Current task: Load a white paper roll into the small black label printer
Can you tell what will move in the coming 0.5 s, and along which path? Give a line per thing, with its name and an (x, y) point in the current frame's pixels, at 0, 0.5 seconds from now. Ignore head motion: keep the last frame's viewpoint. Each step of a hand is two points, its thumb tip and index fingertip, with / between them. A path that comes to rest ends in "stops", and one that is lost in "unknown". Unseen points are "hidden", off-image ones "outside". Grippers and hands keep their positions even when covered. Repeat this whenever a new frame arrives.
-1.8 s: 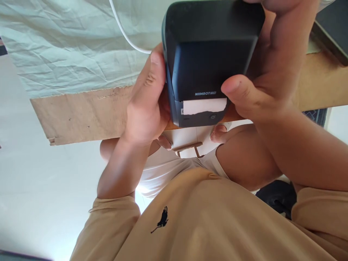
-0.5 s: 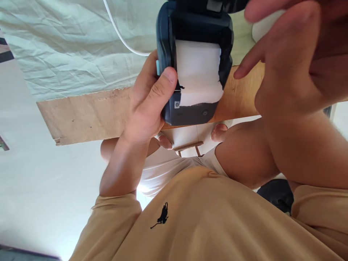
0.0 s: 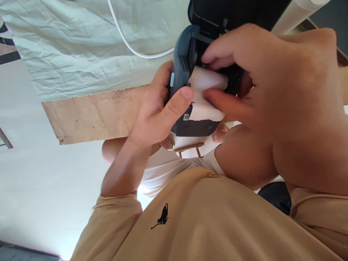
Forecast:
small black label printer: (200, 83) (189, 70)

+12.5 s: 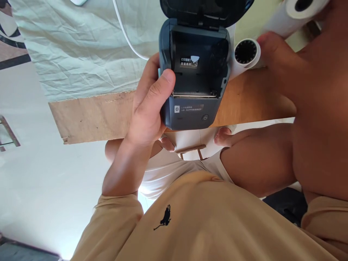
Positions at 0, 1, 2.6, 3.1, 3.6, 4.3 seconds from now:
thin white paper roll with wide black core: (245, 57) (245, 68) hidden hidden hidden hidden
thicker white paper roll: (294, 16) (279, 13) stops
left hand: (194, 61)/(195, 62) (182, 72)/(193, 59) (194, 75)/(189, 59) (202, 100)/(186, 66) (200, 106)/(181, 66) (197, 87)/(186, 66)
right hand: (251, 44)/outside (225, 85)/(220, 62) unknown

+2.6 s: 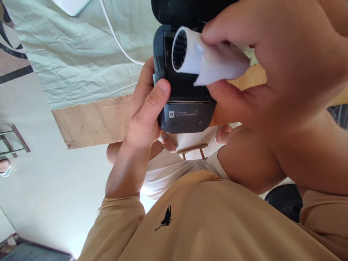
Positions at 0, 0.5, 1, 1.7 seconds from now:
left hand: (179, 80)/(179, 62) (193, 103)/(176, 70) (192, 108)/(173, 69) (188, 90)/(177, 70)

